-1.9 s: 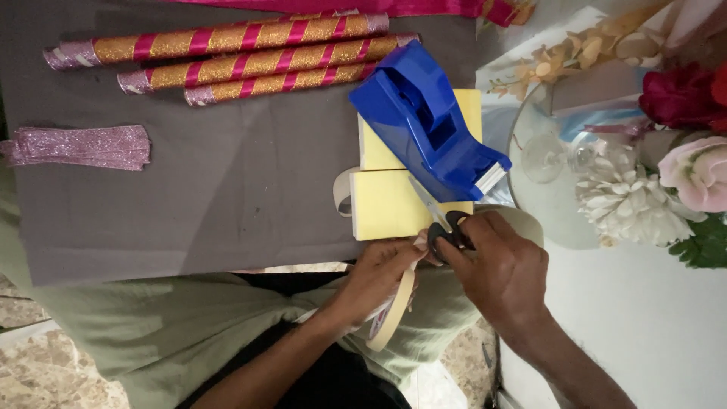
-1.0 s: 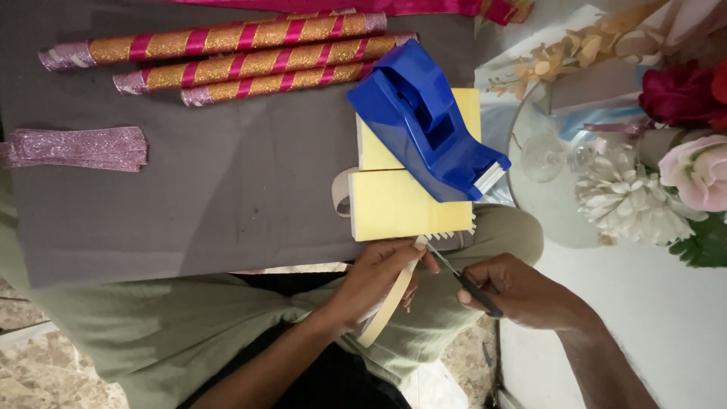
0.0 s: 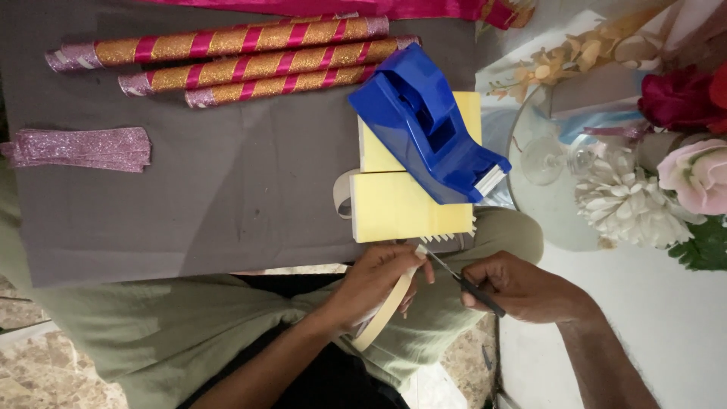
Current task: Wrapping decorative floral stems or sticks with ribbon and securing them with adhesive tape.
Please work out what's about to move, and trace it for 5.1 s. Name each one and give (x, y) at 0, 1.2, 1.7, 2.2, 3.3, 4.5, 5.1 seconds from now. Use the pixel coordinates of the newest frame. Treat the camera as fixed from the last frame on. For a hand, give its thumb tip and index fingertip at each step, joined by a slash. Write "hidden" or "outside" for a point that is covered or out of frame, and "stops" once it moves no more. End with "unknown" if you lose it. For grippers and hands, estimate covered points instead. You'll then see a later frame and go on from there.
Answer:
black-handled scissors: (462, 282) (436, 220) (451, 244) (458, 286) (454, 278) (453, 243) (429, 222)
left hand: (421, 257)/(427, 279) (418, 242)/(420, 272) (414, 246)/(426, 271) (414, 251)/(423, 276) (413, 251)/(423, 277) (404, 249)/(416, 271) (404, 249)/(407, 272)
right hand: (460, 298)/(477, 314) (427, 234)/(460, 241) (443, 273)/(462, 277) (455, 303)/(475, 320) (450, 297)/(469, 310) (442, 266)/(468, 267) (421, 235)/(454, 249)

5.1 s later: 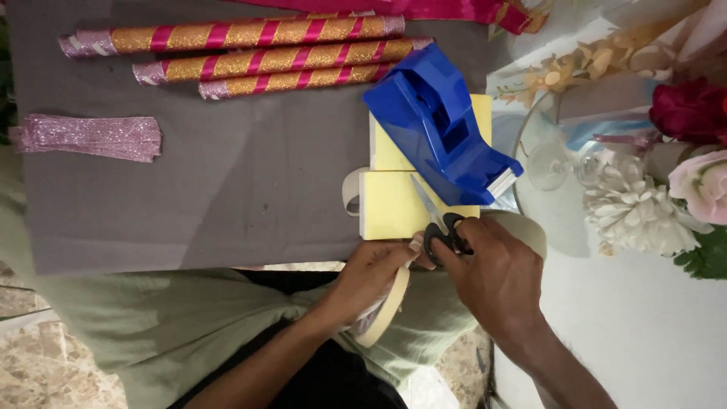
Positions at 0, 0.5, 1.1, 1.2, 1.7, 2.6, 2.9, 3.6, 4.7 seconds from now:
black-handled scissors: (438, 222) (460, 286) (455, 284) stops
right hand: (430, 235)/(463, 249) (453, 308)/(468, 317) (453, 302)/(470, 319) (453, 301)/(467, 319) (453, 300)/(472, 317) (452, 306)/(467, 320) (452, 301)/(471, 317) stops

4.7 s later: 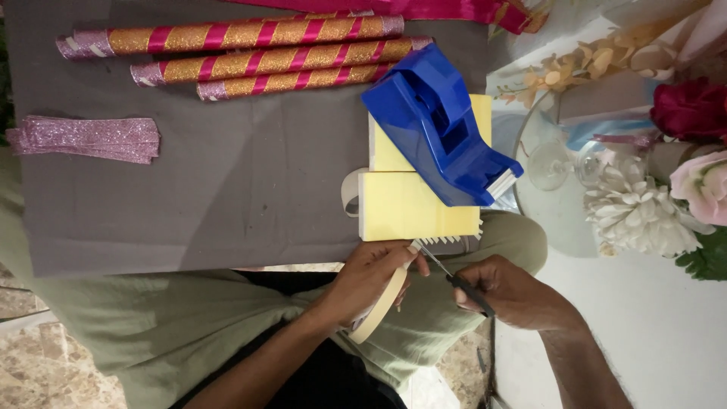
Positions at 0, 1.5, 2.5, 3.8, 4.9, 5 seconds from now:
black-handled scissors: (453, 279) (432, 228) (441, 227) (456, 288) (448, 280) (448, 280)
right hand: (449, 295)/(471, 316) (426, 247)/(451, 245) (436, 251)/(458, 251) (450, 310)/(462, 319) (444, 295)/(461, 312) (444, 296)/(462, 312)

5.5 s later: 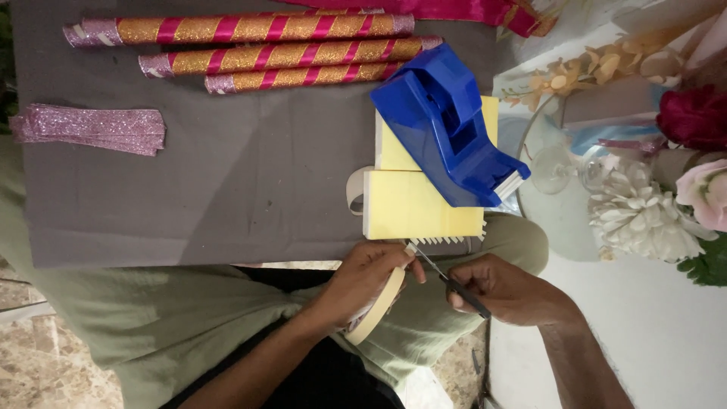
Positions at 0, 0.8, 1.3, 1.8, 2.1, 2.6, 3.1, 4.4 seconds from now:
black-handled scissors: (450, 283) (463, 267) (438, 224) (430, 220) (431, 219) (444, 286) (441, 281) (449, 295)
left hand: (410, 250)/(414, 273) (400, 253)/(413, 276) (407, 249)/(411, 277) (404, 246)/(403, 276) (402, 246)/(412, 274) (402, 248)/(411, 279) (402, 251)/(414, 280) (403, 270)/(416, 298)
right hand: (446, 299)/(459, 314) (452, 293)/(462, 298) (432, 247)/(458, 249) (424, 235)/(455, 244) (424, 242)/(455, 248) (442, 308)/(453, 320) (440, 301)/(452, 313) (448, 320)/(462, 327)

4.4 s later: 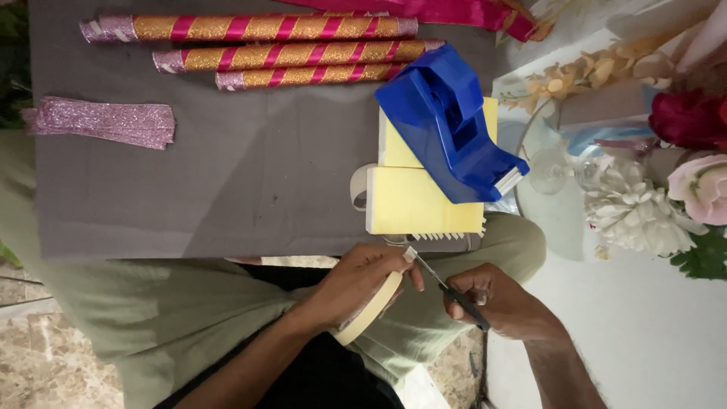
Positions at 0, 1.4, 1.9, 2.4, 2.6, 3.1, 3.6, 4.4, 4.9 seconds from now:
cream masking tape roll: (368, 308) (319, 328) (282, 397) outside outside outside outside (291, 380) (289, 370)
black-handled scissors: (449, 291) (469, 333) (398, 334) (265, 361) (320, 362) (314, 332) (352, 316) (525, 209) (533, 208)
left hand: (404, 264)/(417, 292) (379, 283)/(394, 325) (322, 326)/(363, 348) (187, 389)/(230, 397) (178, 373)/(228, 384) (264, 369)/(291, 388) (304, 351)/(307, 387) (342, 328)/(342, 370) (333, 317)/(341, 353)
right hand: (448, 314)/(462, 322) (466, 375)/(477, 324) (384, 371)/(419, 344) (267, 407)/(295, 376) (281, 385)/(292, 367) (277, 362)/(279, 351) (326, 337)/(330, 334) (508, 210)/(508, 207) (517, 211)/(521, 206)

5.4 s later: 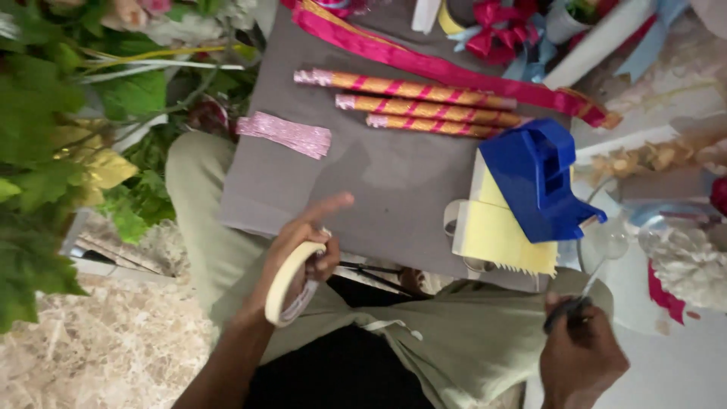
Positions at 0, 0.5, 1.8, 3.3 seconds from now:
cream masking tape roll: (295, 284) (279, 196) (262, 189) (262, 189)
black-handled scissors: (579, 300) (427, 281) (392, 312) (408, 301)
left hand: (319, 238)/(344, 199) (274, 156)/(244, 93) (367, 272)/(385, 261) (366, 288)/(381, 276)
right hand: (557, 306)/(561, 304) (406, 291)/(431, 294) (369, 339)/(389, 316) (390, 322)/(393, 326)

